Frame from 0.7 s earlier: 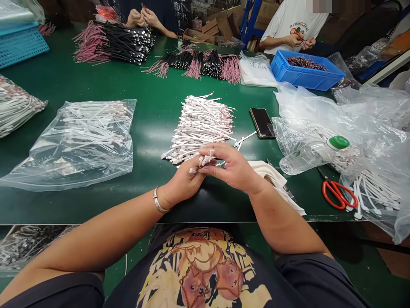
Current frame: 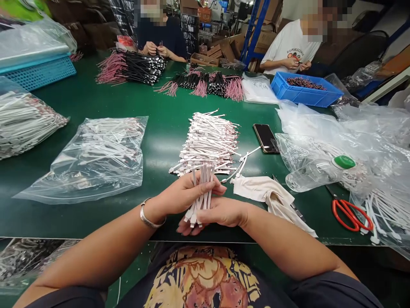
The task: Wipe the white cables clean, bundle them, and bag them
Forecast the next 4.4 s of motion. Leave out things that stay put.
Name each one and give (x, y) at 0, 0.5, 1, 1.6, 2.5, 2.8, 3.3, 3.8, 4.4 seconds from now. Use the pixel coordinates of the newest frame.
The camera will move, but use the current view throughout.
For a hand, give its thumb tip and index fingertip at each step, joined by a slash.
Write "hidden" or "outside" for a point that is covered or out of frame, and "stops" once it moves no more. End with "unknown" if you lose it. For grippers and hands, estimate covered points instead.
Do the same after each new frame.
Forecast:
bundle of white cables: (200, 198) (202, 184) (202, 186) (201, 186) (204, 181) (207, 179) (202, 183) stops
left hand: (213, 183)/(219, 185) (203, 167)/(208, 164) (199, 163)/(197, 162) (196, 162)/(196, 159) (181, 148)/(181, 152) (199, 163)/(203, 157) (204, 170)/(212, 166) (204, 171)/(213, 165) (205, 170)/(210, 172)
right hand: (195, 214)/(182, 223) (193, 193)/(188, 204) (191, 201)/(188, 203) (192, 200)/(188, 203) (193, 194)/(188, 196) (195, 192)/(190, 194) (194, 194)/(190, 201) (196, 190)/(192, 199) (196, 187)/(191, 196)

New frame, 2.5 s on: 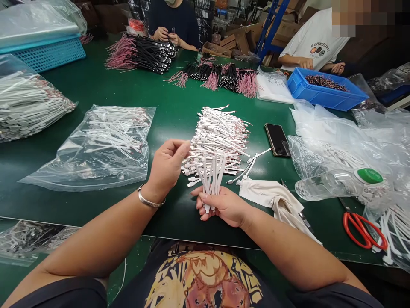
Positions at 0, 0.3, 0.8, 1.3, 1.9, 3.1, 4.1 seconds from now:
bundle of white cables: (211, 181) (214, 179) (209, 183) (210, 182) (208, 181) (196, 170) (197, 172)
left hand: (190, 144)/(189, 148) (208, 162)/(211, 155) (213, 170)/(221, 166) (213, 171)/(222, 165) (214, 170)/(218, 172) (198, 158)/(206, 156) (198, 158)/(206, 158)
right hand: (199, 195)/(193, 194) (201, 192)/(195, 192) (201, 194)/(195, 200) (202, 190)/(197, 198) (203, 187)/(196, 195) (215, 173)/(211, 182) (211, 180)/(210, 184)

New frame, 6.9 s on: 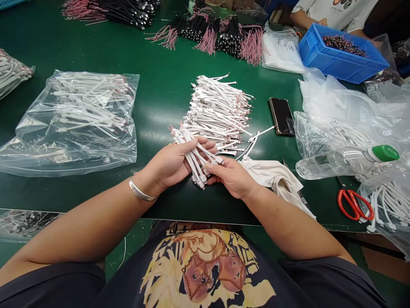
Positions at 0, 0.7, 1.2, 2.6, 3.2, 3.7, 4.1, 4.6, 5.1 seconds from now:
bundle of white cables: (194, 157) (195, 161) (194, 157) (182, 143) (206, 160) (207, 157) (205, 159) (195, 147) (190, 145)
single white cable: hidden hidden hidden hidden hidden hidden hidden (202, 162) (217, 171)
left hand: (198, 142)/(206, 140) (201, 144)/(209, 143) (197, 141)/(206, 139) (187, 128)/(193, 127) (209, 137)/(218, 137) (207, 138)/(216, 136) (206, 139)/(214, 137) (199, 130)/(206, 128) (196, 125)/(203, 126)
right hand: (204, 165)/(203, 166) (202, 165)/(203, 173) (219, 147)/(201, 159) (247, 191)/(256, 195) (211, 193)/(207, 185) (215, 178)/(215, 178) (212, 181)/(212, 182) (212, 184)/(218, 185) (235, 193)/(242, 196)

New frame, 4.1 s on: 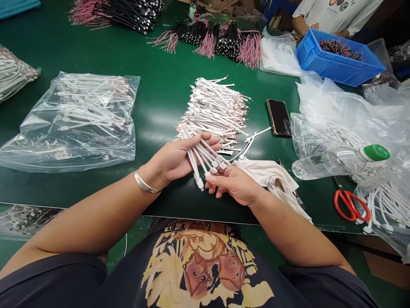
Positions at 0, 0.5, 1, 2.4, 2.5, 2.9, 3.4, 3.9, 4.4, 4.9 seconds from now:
bundle of white cables: (201, 157) (191, 146) (186, 143) (192, 149) (192, 149) (192, 149) (194, 150) (195, 150) (213, 220) (208, 222)
single white cable: hidden (198, 161) (214, 170) hidden hidden hidden hidden (230, 172) stops
left hand: (201, 138)/(209, 136) (195, 129)/(201, 128) (192, 125)/(199, 125) (193, 125)/(202, 125) (192, 124)/(202, 124) (192, 123)/(202, 125) (191, 123)/(203, 126) (192, 124)/(204, 126) (221, 244)/(238, 235) (214, 247)/(239, 236)
right hand: (207, 179)/(208, 180) (206, 181)/(213, 183) (230, 191)/(236, 194) (198, 180)/(196, 170) (200, 178)/(197, 169) (199, 179)/(198, 171) (193, 184)/(198, 185) (187, 208)/(198, 209) (242, 265)/(204, 246) (208, 247)/(198, 235)

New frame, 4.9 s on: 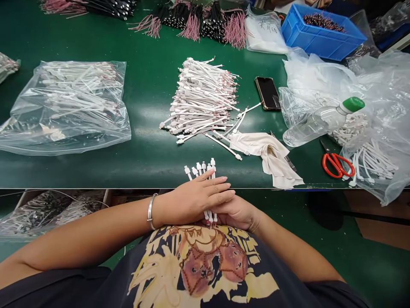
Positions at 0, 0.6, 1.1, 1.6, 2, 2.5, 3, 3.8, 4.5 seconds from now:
bundle of white cables: (206, 188) (205, 189) (205, 192) (203, 189) (202, 191) (207, 189) (226, 185) (215, 185) (211, 190)
single white cable: hidden hidden hidden hidden hidden hidden (201, 164) (214, 162) (213, 166)
left hand: (214, 208)/(235, 196) (204, 209)/(225, 194) (182, 215)/(180, 214) (190, 211)/(188, 216) (188, 199)/(184, 214) (201, 196)/(194, 209) (208, 172)/(206, 181) (215, 199)/(226, 181) (212, 175)/(216, 173)
right hand: (208, 207)/(198, 202) (206, 205)/(194, 203) (209, 195)/(194, 202) (199, 203)/(191, 203) (195, 208)/(187, 203) (199, 206)/(197, 208) (216, 205)/(210, 205) (207, 214)/(196, 215) (204, 208)/(193, 212)

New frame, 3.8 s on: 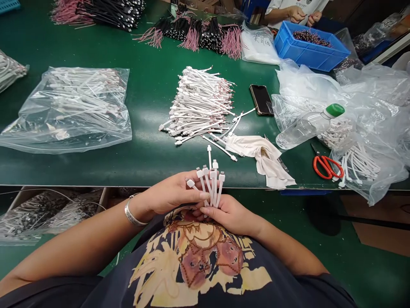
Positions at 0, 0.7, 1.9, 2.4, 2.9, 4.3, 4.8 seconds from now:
bundle of white cables: (210, 183) (206, 188) (202, 189) (168, 174) (151, 153) hidden (124, 100)
single white cable: (210, 163) (209, 166) (210, 172) (210, 162) stops
left hand: (209, 195)/(220, 179) (207, 173)/(211, 172) (188, 136)/(187, 127) (190, 213)/(209, 200) (139, 170)/(151, 164) unknown
right hand: (202, 210)/(192, 212) (199, 204)/(189, 209) (198, 211)/(195, 222) (188, 206)/(189, 214) (177, 189)/(169, 182) (224, 191)/(214, 190) (266, 149)/(267, 143)

